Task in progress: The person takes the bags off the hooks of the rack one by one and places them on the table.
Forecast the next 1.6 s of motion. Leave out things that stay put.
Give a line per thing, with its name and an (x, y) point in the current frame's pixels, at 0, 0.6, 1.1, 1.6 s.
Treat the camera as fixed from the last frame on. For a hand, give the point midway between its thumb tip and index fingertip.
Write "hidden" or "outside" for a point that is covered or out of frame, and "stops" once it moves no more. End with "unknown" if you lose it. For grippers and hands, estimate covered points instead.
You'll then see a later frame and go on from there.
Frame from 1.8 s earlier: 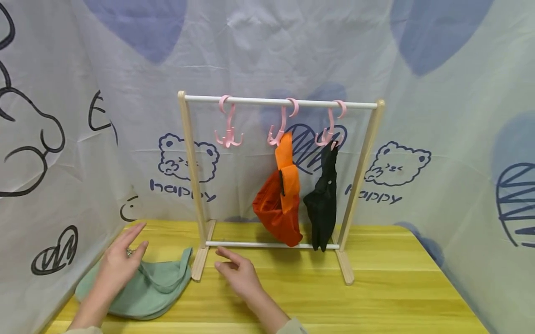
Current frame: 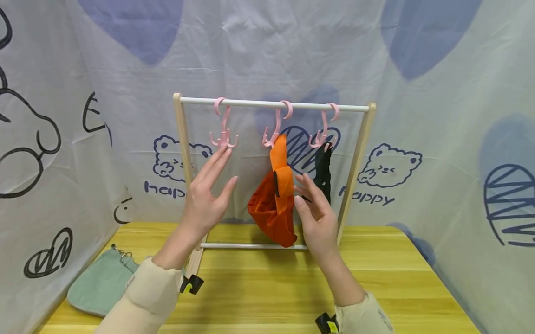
left hand: (234, 165) (264, 123) (284, 106) (288, 111)
right hand: (296, 186) (300, 150) (293, 140) (287, 140)

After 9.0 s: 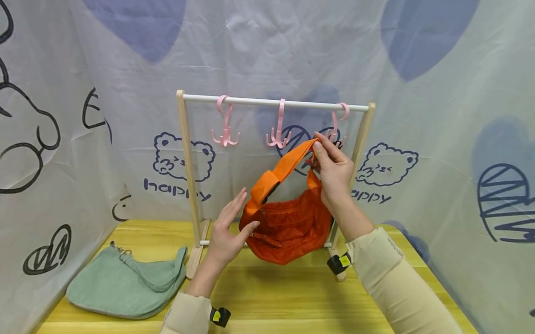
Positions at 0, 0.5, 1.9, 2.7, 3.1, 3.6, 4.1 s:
orange waist bag: (287, 224) (284, 228) (267, 232) (256, 238) (255, 239) (258, 245) (261, 253)
left hand: (251, 207) (249, 211) (216, 202) (207, 200) (205, 201) (205, 203) (210, 214)
right hand: (312, 138) (311, 143) (300, 181) (299, 215) (299, 229) (305, 231) (311, 232)

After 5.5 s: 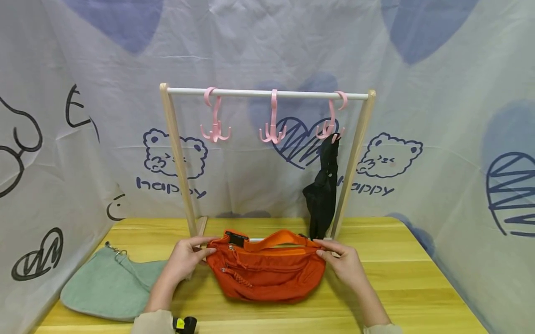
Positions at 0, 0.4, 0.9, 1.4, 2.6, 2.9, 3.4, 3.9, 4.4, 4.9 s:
left hand: (218, 240) (219, 247) (217, 253) (217, 253) (222, 231) (225, 223) (234, 206) (262, 190) (290, 176) (307, 159)
right hand: (311, 242) (309, 246) (309, 251) (309, 252) (313, 242) (315, 234) (331, 211) (354, 169) (365, 128) (348, 106)

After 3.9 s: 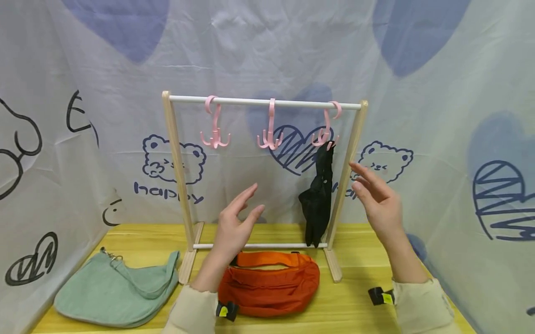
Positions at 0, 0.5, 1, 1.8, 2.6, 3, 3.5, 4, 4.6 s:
left hand: (260, 194) (287, 181) (303, 165) (316, 158) (320, 150) (316, 149) (314, 146) (315, 142) (315, 139)
right hand: (348, 175) (358, 136) (342, 115) (329, 112) stops

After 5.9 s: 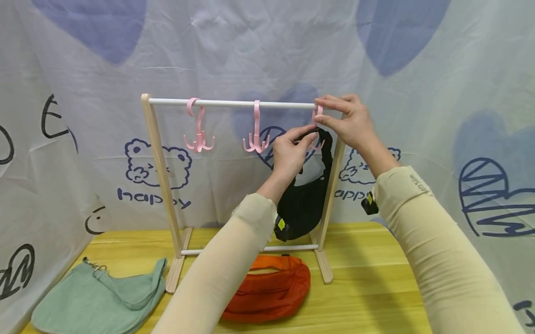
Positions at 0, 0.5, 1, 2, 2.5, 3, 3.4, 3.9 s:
black shoulder bag: (302, 199) (303, 201) (303, 201) (304, 205) (303, 208) (300, 211) (299, 219) (292, 221)
left hand: (312, 131) (316, 132) (318, 132) (319, 134) (315, 136) (307, 137) (301, 137) (292, 138)

